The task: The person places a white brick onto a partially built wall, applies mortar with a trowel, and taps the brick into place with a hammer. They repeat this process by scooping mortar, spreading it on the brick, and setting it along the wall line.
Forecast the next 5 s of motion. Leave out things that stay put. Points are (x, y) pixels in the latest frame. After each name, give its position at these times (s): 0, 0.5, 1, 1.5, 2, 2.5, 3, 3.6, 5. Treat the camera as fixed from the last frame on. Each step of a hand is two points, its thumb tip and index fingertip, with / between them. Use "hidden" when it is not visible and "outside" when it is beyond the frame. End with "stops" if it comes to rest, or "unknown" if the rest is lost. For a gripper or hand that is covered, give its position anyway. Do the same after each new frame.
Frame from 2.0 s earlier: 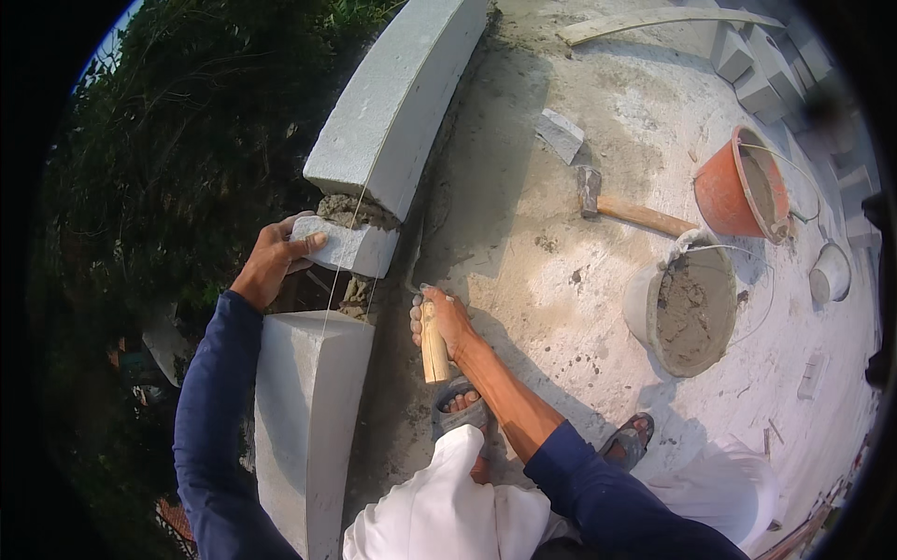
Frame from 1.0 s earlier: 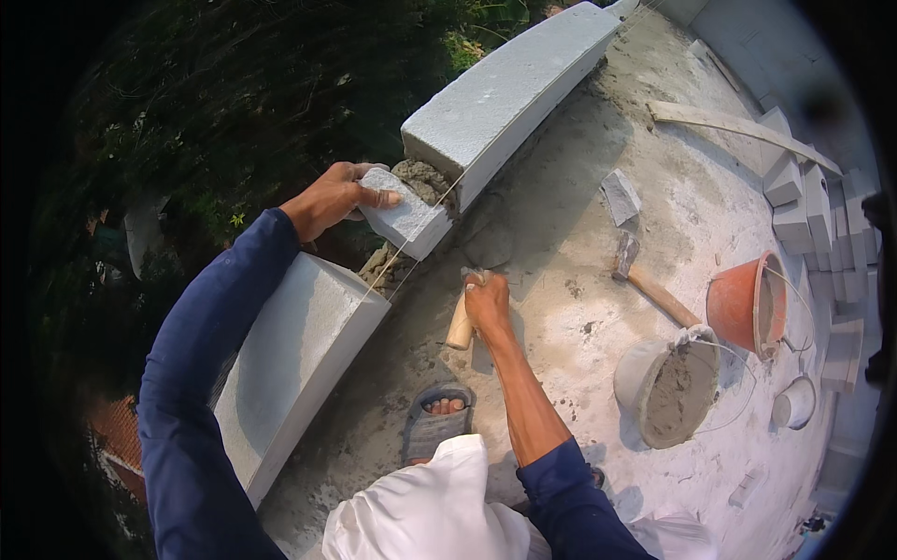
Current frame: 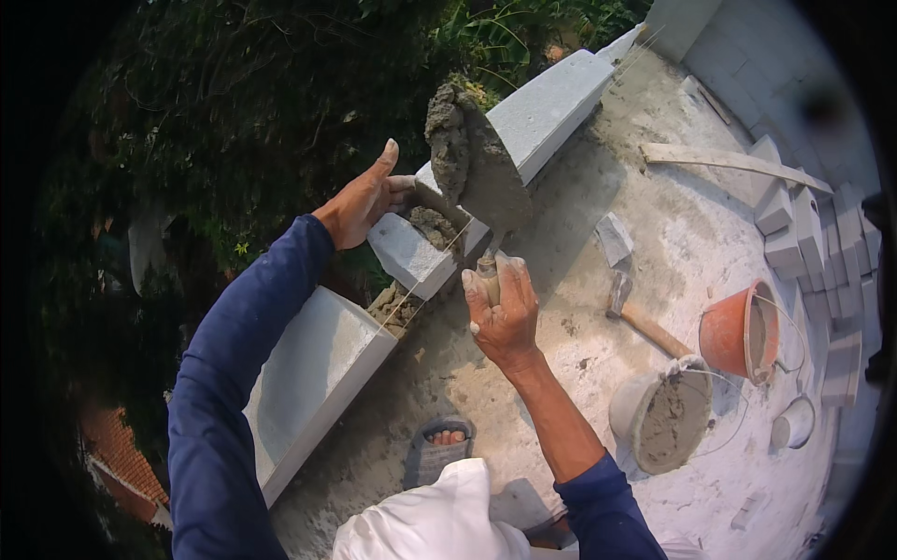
wooden-handled mortar trowel: (488, 238) (522, 302) (475, 323) (459, 345) (439, 361) (432, 350) (437, 370) (511, 344) (347, 177)
left hand: (393, 139)/(429, 188) (415, 178)/(420, 194) (423, 216)/(406, 194) (401, 236)/(384, 204) (400, 237)/(391, 219) (406, 239)/(394, 223) (413, 239)/(398, 225) (406, 245)/(395, 246) (410, 248)/(393, 261)
right hand: (469, 275)/(493, 254) (510, 334)/(517, 328) (486, 345)/(497, 350) (465, 364)/(469, 372) (449, 370)/(442, 382) (436, 352)/(427, 362) (448, 371)/(437, 379) (516, 350)/(506, 355) (367, 199)/(369, 200)

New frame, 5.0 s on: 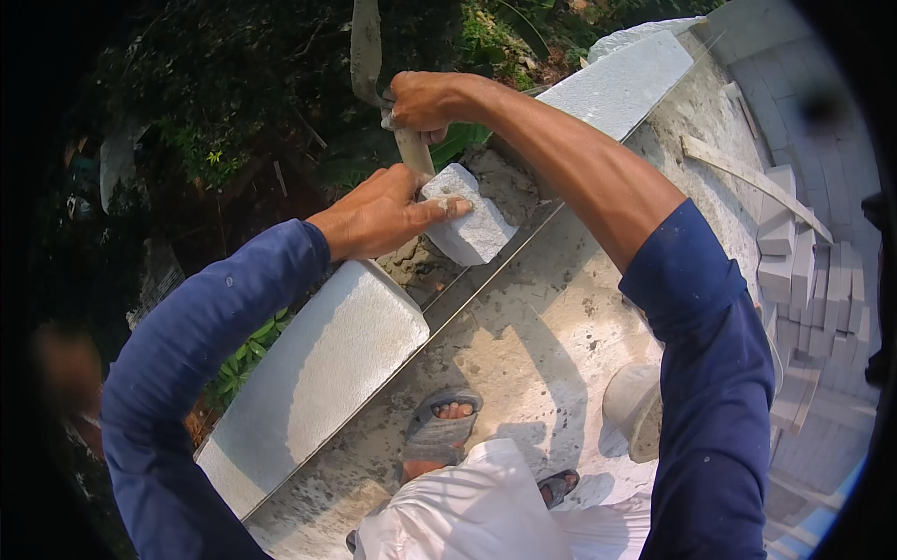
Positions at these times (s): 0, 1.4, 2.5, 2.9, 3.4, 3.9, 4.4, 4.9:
wooden-handled mortar trowel: (378, 95) (826, 269) (676, 462) (683, 445) (673, 448) (666, 426) (672, 433) (672, 433)
left hand: (470, 211)/(429, 214) (454, 204)/(416, 195) (754, 405)/(741, 379) (655, 465)/(667, 441) (616, 461)/(633, 445) (604, 503)/(611, 496) (623, 505)/(626, 488) (598, 526)/(599, 513)
right hand: (401, 127)/(400, 128) (808, 310)/(800, 287) (660, 484)/(663, 483) (669, 466)/(676, 463) (656, 469)/(666, 467) (657, 446)/(661, 445) (733, 416)/(740, 406) (677, 476)/(677, 476)

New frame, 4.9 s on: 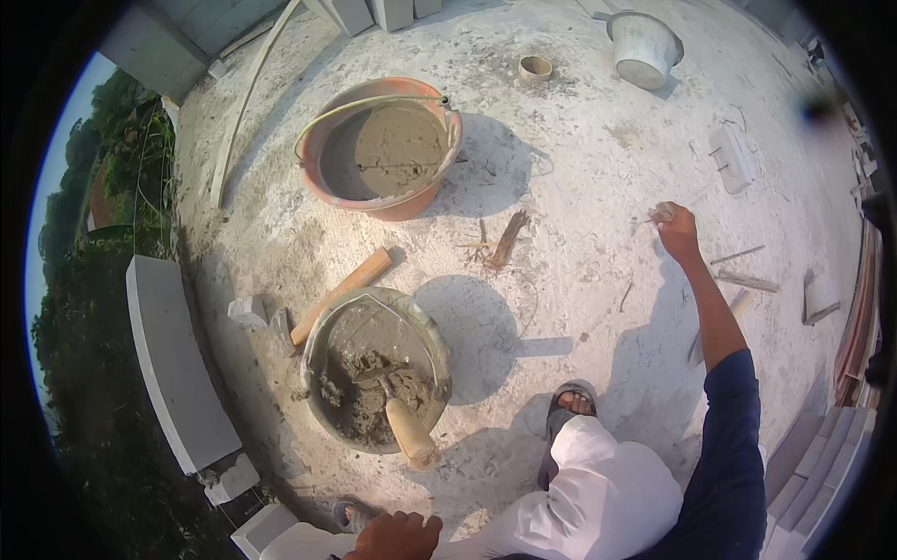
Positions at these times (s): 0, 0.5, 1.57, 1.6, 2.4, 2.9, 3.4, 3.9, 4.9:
tapered white brick piece: (736, 155) (736, 155) (782, 149) (784, 149) (106, 455) (200, 526) (223, 523) (235, 511) (243, 504)
left hand: (428, 541)/(427, 524) (614, 335)/(615, 292) (612, 330)/(612, 294) (616, 327)/(614, 290) unknown
right hand: (657, 212)/(660, 208) (747, 195)/(754, 196) (800, 160)/(797, 170) (804, 166)/(799, 176) (134, 442)/(143, 434) (198, 450)/(208, 425) (229, 407)/(230, 377) (273, 387)/(270, 357) (277, 413)/(275, 381)

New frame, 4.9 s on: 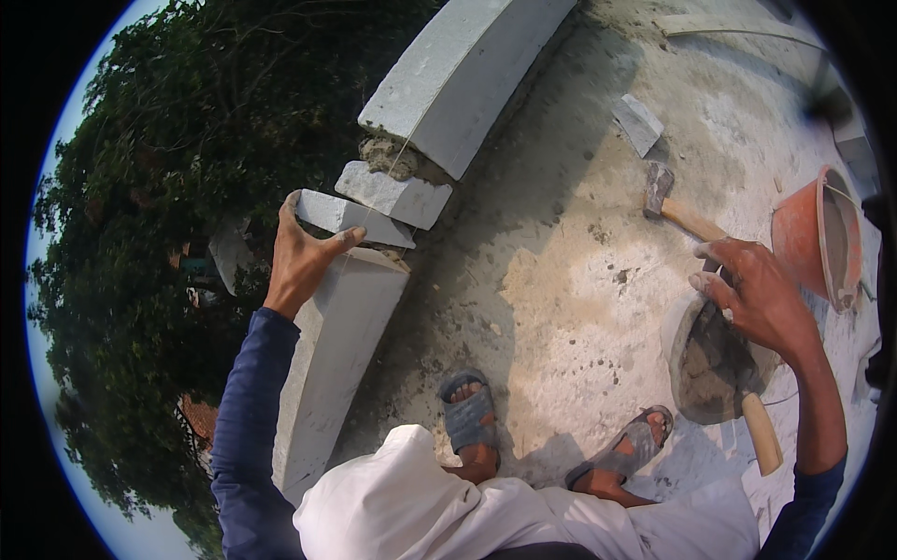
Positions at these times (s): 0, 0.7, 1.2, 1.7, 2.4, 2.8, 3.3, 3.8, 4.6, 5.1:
wooden-handled hatchet hammer: (681, 214) (681, 214) (681, 214) (681, 214) (681, 214) (681, 214) (681, 214) (681, 214) (698, 188) (783, 145)
tapered white brick piece: (353, 220) (349, 214) (348, 214) (350, 214) (337, 213) (287, 207) (400, 239) (525, 260) (518, 263) (516, 255)
left hand: (358, 235)/(298, 197) (358, 230)/(310, 195) (362, 231)/(313, 195) (362, 227)/(313, 197) (343, 224)/(299, 195) (278, 214)/(241, 197) (353, 382)/(277, 247) (523, 303)/(505, 234) (514, 287)/(495, 262) (515, 282)/(491, 259)
right hand: (708, 282)/(719, 253) (707, 277)/(709, 256) (690, 281)/(693, 261) (689, 287)/(696, 263) (685, 291)/(693, 267) (688, 295)/(697, 267) (614, 252)/(551, 270) (566, 314)/(553, 247) (735, 199)/(736, 180) (676, 333)/(685, 289)

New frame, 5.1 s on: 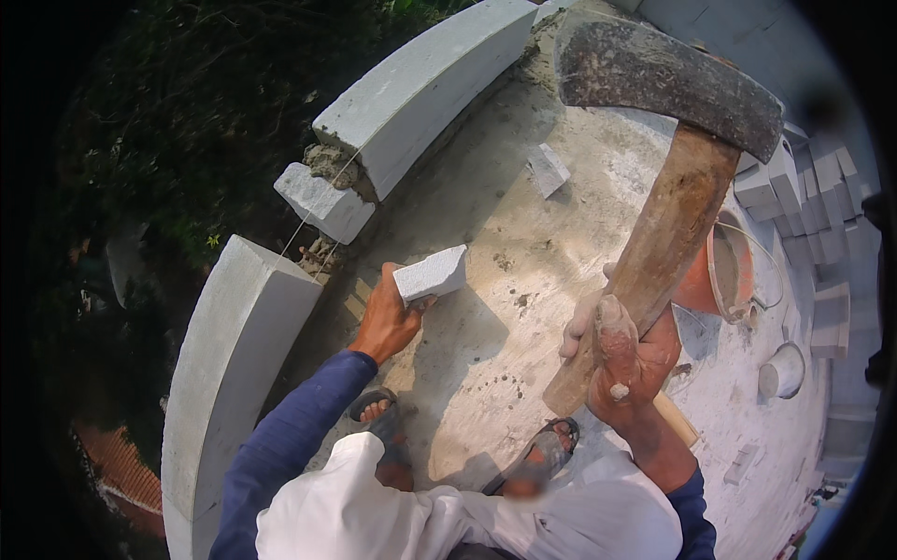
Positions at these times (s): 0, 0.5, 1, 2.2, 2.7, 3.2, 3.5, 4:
wooden-handled hatchet hammer: (680, 182) (622, 234) (560, 254) (480, 288) (550, 308) (498, 324) (485, 314) (469, 305)
tapered white brick piece: (430, 274) (427, 271) (426, 274) (422, 277) (420, 301) (421, 307) stops
left hand: (428, 299)/(407, 276) (424, 297)/(404, 274) (420, 298)/(403, 271) (420, 302)/(402, 277) (403, 276)/(423, 287) (416, 296)/(395, 298) stops
right hand: (597, 312)/(597, 286) (544, 353)/(570, 323) (510, 352)/(534, 325) (495, 352)/(506, 340) (522, 366)/(533, 352) (493, 367)/(504, 357) (479, 358)/(492, 350) (470, 341)/(483, 338)

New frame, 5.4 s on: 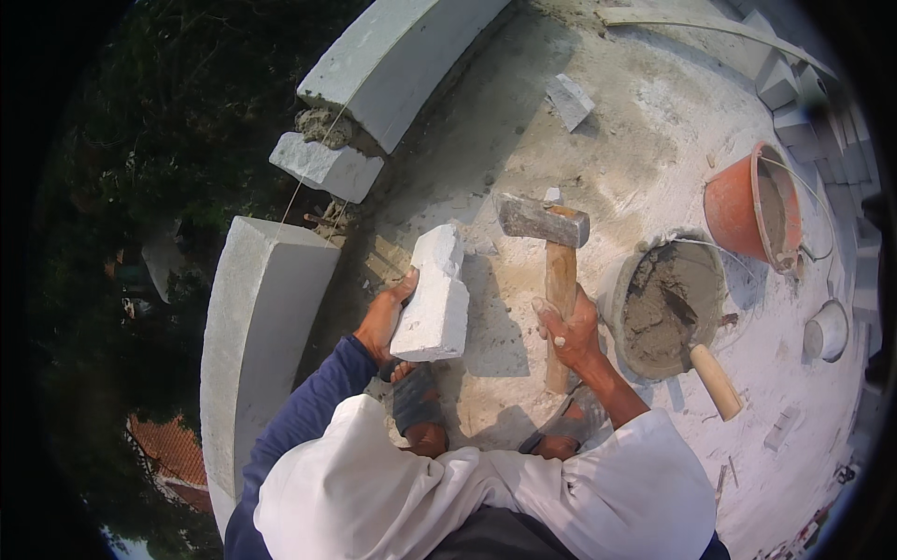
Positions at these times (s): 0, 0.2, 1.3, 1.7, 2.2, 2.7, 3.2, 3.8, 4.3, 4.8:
wooden-handled hatchet hammer: (556, 258) (545, 303) (552, 287) (545, 280) (503, 274) (480, 260) (471, 265) (481, 271) (552, 304) (503, 320)
tapered white brick piece: (433, 294) (429, 302) (399, 293) (414, 262) (418, 272) (415, 276) (414, 277) (414, 274) (432, 257) (427, 252)
left hand: (414, 274)/(438, 282) (413, 277)/(438, 295) (384, 271)/(413, 285) (409, 268)/(408, 249) (420, 286)/(421, 271) (420, 288)/(421, 269) (421, 288)/(422, 269) (424, 286)/(420, 270) (422, 266)/(424, 257) (418, 253)/(406, 230)
right hand: (532, 309)/(546, 303) (531, 340)/(549, 324) (536, 343)/(548, 329) (531, 336)/(545, 319) (496, 322)/(515, 309) (485, 317)/(504, 303) (489, 321)/(505, 307) (496, 326)/(510, 313) (547, 345)/(560, 331) (507, 351)/(521, 332)

